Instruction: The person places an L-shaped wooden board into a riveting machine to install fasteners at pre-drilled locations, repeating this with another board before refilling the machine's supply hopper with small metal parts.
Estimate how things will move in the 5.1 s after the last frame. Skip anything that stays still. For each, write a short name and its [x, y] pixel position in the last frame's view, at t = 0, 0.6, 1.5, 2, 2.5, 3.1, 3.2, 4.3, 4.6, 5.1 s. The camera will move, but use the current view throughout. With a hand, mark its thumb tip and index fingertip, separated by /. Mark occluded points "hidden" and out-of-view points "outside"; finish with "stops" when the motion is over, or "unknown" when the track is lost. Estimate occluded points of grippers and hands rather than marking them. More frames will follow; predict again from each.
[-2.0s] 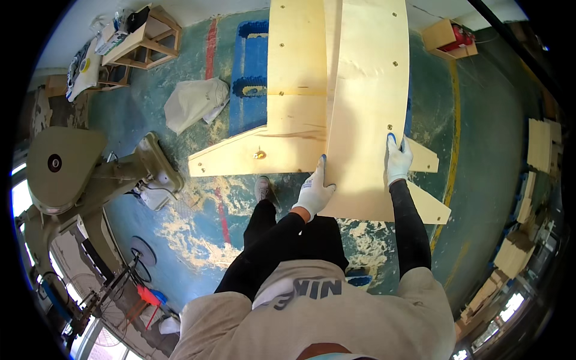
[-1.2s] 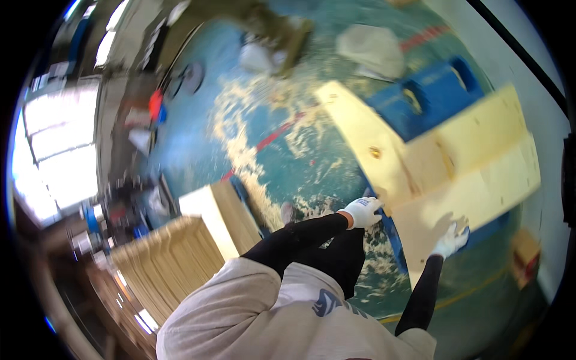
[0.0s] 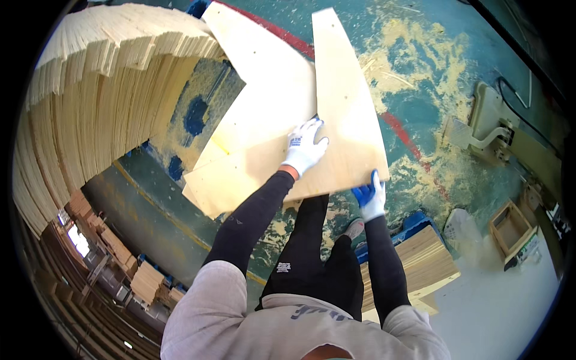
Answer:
L-shaped plywood board: [315, 162] [474, 291] [501, 254] [522, 221] [523, 286] [522, 294] [523, 295] [524, 296] [554, 259] [558, 243]
left hand: [327, 141]/[320, 122] [473, 264]/[480, 246] [495, 262]/[495, 255] unknown
right hand: [375, 172]/[374, 168] [448, 330]/[453, 322] [417, 292]/[404, 284] [454, 295]/[456, 280] [433, 351]/[442, 331] [428, 358]/[436, 338] [425, 357]/[434, 338] [432, 356]/[443, 337] [473, 334]/[479, 319] [479, 327]/[483, 310]

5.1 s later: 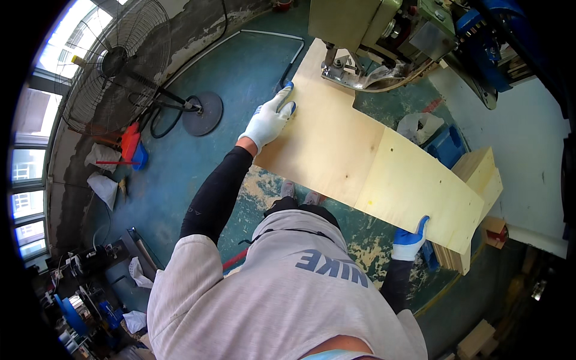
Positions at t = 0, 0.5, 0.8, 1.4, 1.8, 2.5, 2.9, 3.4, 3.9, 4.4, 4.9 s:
L-shaped plywood board: [358, 155] [358, 155] [362, 155] [293, 118] [292, 101] [296, 98] [293, 107] [233, 156] [231, 145] [230, 141] [196, 189]
left hand: [293, 103]/[289, 85] [278, 124]/[279, 104] [282, 129]/[281, 110] [208, 112]/[207, 97] [211, 90]/[210, 78] [220, 89]/[216, 74] [208, 107]/[204, 90] [170, 187]/[161, 175] [177, 173]/[164, 159] [176, 170]/[164, 155] [152, 214]/[143, 206]
right hand: [429, 218]/[422, 205] [429, 215]/[422, 202] [432, 212]/[425, 199] [398, 163]/[389, 151] [396, 147]/[389, 137] [396, 141]/[390, 132] [421, 143]/[411, 132] [382, 118]/[371, 110] [379, 112]/[371, 106] [381, 109]/[374, 102] [398, 131]/[392, 120]

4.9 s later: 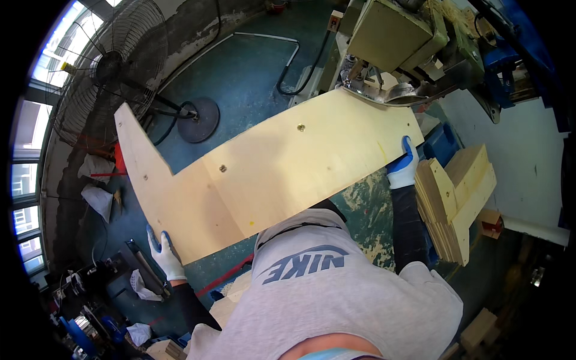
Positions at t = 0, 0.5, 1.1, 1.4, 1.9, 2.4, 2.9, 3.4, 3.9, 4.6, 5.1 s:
L-shaped plywood board: [214, 205] [200, 211] [200, 212] [205, 218] [188, 236] [188, 234] [188, 234] [183, 228] [184, 227] [184, 230] [187, 254]
left hand: [163, 233]/[150, 224] [161, 242]/[149, 235] [159, 247]/[155, 239] [164, 251]/[164, 245] [154, 264]/[159, 264] [155, 264]/[157, 263] [159, 266]/[163, 266] [155, 262]/[158, 261] [155, 260]/[159, 260] [152, 264]/[157, 262] [165, 309]/[168, 304]
right hand: [408, 138]/[400, 127] [388, 120]/[386, 112] [386, 121]/[386, 115] [389, 117]/[388, 111] [364, 118]/[363, 113] [355, 130]/[350, 126] [343, 131]/[339, 127] [335, 117]/[332, 117] [333, 116]/[327, 115] [339, 120]/[332, 116] [367, 193]/[362, 182]

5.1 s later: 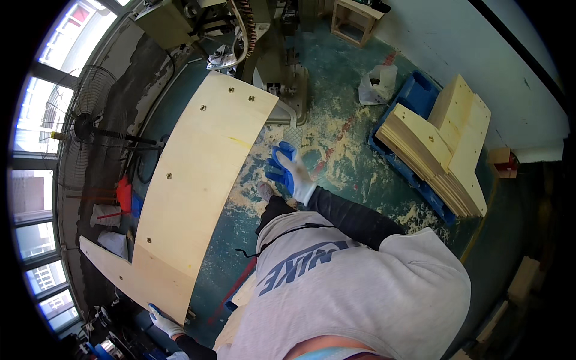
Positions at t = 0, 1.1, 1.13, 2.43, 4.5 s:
L-shaped plywood board: [164, 256] [460, 127] [462, 125] [454, 131] [291, 47]
left hand: [149, 305]/[154, 303] [407, 141]/[398, 139] [410, 141]/[402, 138] [453, 134]/[449, 122] [260, 233]/[250, 235]
right hand: [277, 154]/[280, 147] [440, 141]/[438, 142] [443, 139]/[440, 140] [476, 158]/[479, 159] [410, 135]/[400, 135]

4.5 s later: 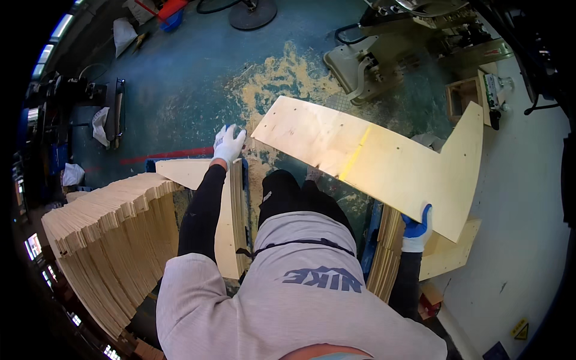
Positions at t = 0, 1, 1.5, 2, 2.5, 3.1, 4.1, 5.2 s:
L-shaped plywood board with yellow stripe: [392, 171] [397, 93] [412, 87] [411, 86] [412, 81] [432, 109] [433, 106] [397, 101]
left hand: [244, 133]/[234, 126] outside outside outside outside outside/[356, 4] outside/[344, 3] outside/[340, 4]
right hand: [430, 206]/[422, 197] [401, 162]/[398, 149] [412, 151]/[412, 142] [414, 150]/[415, 144] [417, 149]/[417, 141] [434, 176]/[434, 169] [431, 171]/[430, 161] [375, 188]/[379, 182]

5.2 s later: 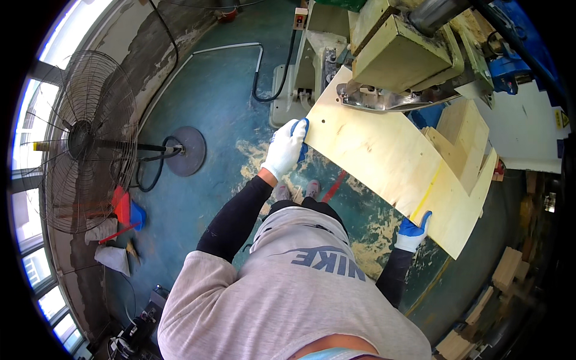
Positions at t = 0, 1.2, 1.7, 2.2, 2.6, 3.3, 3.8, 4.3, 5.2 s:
L-shaped plywood board with yellow stripe: [412, 175] [420, 164] [425, 156] [428, 153] [414, 169] [355, 142] [353, 141] [346, 142] [329, 138]
left hand: [304, 122]/[304, 134] [310, 123]/[309, 134] [320, 109]/[316, 121] [318, 105]/[318, 109] [284, 157]/[292, 140] [201, 133]/[200, 126] [208, 125]/[203, 111] [204, 109]/[203, 100] [269, 139]/[263, 126]
right hand: [430, 213]/[427, 204] [438, 197]/[435, 189] [440, 185]/[438, 176] [440, 183]/[438, 174] [433, 192]/[427, 182] [387, 157]/[380, 148] [393, 160]/[386, 152] [456, 185]/[454, 179] [424, 166]/[420, 166]

